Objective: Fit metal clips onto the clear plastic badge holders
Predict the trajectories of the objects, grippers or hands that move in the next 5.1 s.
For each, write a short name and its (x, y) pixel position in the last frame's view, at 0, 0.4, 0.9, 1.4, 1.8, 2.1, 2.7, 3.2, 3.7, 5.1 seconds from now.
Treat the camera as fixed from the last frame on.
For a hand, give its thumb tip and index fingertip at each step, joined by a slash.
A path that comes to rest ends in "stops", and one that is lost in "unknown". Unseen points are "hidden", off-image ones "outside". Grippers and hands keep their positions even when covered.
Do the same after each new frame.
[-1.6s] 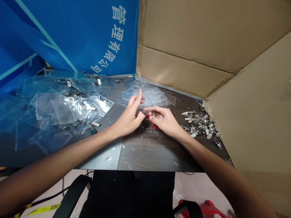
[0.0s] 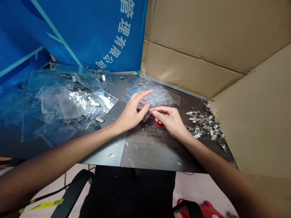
clear plastic badge holder: (145, 111) (144, 111) (147, 108) (146, 102) (146, 100) (148, 101) (90, 63) (72, 76) (74, 74) hidden
metal badge clip: (155, 115) (154, 113) (156, 110) (155, 108) (157, 110) (160, 110) (102, 74) hidden hidden hidden
left hand: (147, 105)/(153, 92) (147, 108)/(153, 96) (155, 109)/(152, 91) (154, 106)/(147, 88) (155, 109)/(146, 88) (155, 111)/(148, 91) (98, 72)/(83, 49) (76, 77)/(55, 62) (143, 104)/(145, 97) (153, 108)/(150, 102)
right hand: (150, 112)/(150, 113) (151, 114)/(152, 110) (155, 110)/(156, 107) (155, 111)/(156, 105) (152, 113)/(156, 108) (153, 111)/(157, 108) (181, 102)/(182, 99) (194, 109)/(189, 107) (189, 110)/(187, 108) (153, 112)/(150, 110)

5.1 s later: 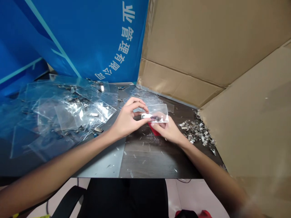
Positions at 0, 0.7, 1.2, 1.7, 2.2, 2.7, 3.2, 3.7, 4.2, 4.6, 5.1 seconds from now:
clear plastic badge holder: (155, 113) (152, 116) (143, 115) (143, 116) (143, 118) (144, 119) (146, 123) (146, 118) (146, 117) stops
left hand: (151, 119)/(148, 113) (145, 124)/(158, 108) (142, 114)/(146, 101) (142, 113)/(142, 106) (142, 114)/(141, 107) (145, 116)/(143, 110) (148, 119)/(147, 111) (152, 122)/(150, 111) (152, 119)/(147, 111) (151, 117)/(145, 112) (152, 119)/(144, 114)
right hand: (151, 122)/(148, 120) (149, 126)/(149, 132) (153, 119)/(151, 110) (155, 115)/(153, 115) (151, 120)/(157, 120) (152, 119)/(156, 119) (151, 123)/(154, 120) (152, 122)/(154, 118) (152, 121)/(154, 117) (152, 122)/(154, 117) (152, 121)/(154, 120)

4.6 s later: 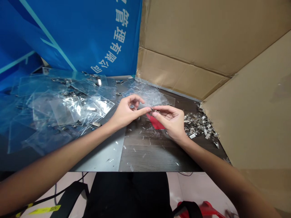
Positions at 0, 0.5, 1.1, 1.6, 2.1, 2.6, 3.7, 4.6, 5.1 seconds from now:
right hand: (151, 114)/(153, 109) (151, 114)/(153, 112) (150, 116)/(151, 112) (151, 116)/(151, 113) (150, 116)/(152, 112) (152, 114)/(153, 113) (181, 109)/(184, 105) (186, 113)/(187, 110) unknown

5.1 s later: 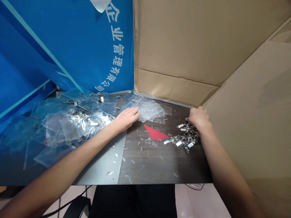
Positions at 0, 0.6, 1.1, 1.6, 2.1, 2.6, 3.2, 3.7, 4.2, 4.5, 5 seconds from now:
clear plastic badge holder: hidden (145, 115) (145, 117) (148, 119) (148, 124) (144, 128) (139, 118) (139, 120) (139, 124) stops
metal badge clip: hidden hidden (154, 122) (157, 127) (159, 131) (156, 131) (152, 132) (152, 138) (148, 134) (147, 131) (145, 130)
left hand: (131, 116)/(135, 119) (142, 122)/(141, 120) (139, 115)/(139, 117) (147, 124)/(143, 123) (142, 120)/(143, 123) (145, 126)/(145, 122) (140, 123)/(139, 113) (141, 123)/(141, 111) stops

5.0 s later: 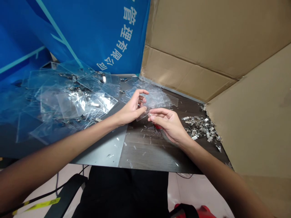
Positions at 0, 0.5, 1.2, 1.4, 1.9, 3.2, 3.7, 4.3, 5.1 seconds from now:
clear plastic badge holder: (143, 109) (144, 109) (146, 103) (146, 103) (146, 104) hidden (77, 71) hidden hidden
metal badge clip: hidden hidden hidden hidden hidden hidden hidden (185, 112) (175, 105)
left hand: (146, 111)/(147, 95) (147, 114)/(149, 90) (153, 112)/(148, 87) stops
right hand: (149, 118)/(150, 113) (150, 115)/(153, 112) (152, 115)/(153, 111) (152, 114)/(153, 110) (151, 116)/(153, 111) (184, 122)/(182, 115) (187, 117)/(184, 116) (185, 112)/(183, 112) (174, 106)/(174, 107)

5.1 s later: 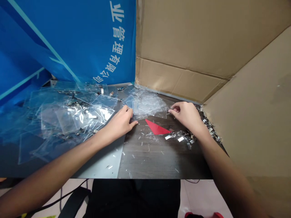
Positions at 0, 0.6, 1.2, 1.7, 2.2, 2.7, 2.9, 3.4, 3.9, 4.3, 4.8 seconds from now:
clear plastic badge holder: hidden (136, 111) (137, 113) (136, 113) (132, 114) (122, 113) (136, 110) (145, 118) (142, 120) (140, 117) (141, 122)
metal badge clip: (171, 110) (166, 111) (163, 113) (161, 113) (156, 118) (154, 121) (153, 124) (153, 126) (154, 128) (154, 130) (150, 123)
left hand: (135, 122)/(131, 119) (134, 121)/(130, 114) (133, 121)/(130, 114) (132, 119)/(131, 112) (130, 120)/(129, 111) (124, 111)/(123, 109) (135, 111)/(133, 110) (137, 114)/(144, 116) (146, 124)/(142, 117) (142, 119)/(140, 109) (144, 117)/(139, 110)
right hand: (170, 111)/(170, 111) (164, 113)/(164, 114) (161, 116)/(160, 116) (159, 116)/(158, 117) (154, 121)/(153, 121) (151, 118)/(150, 122) (149, 117)/(149, 123) (150, 117)/(148, 122) (146, 123)/(146, 131) (149, 123)/(145, 121) (146, 119)/(148, 120)

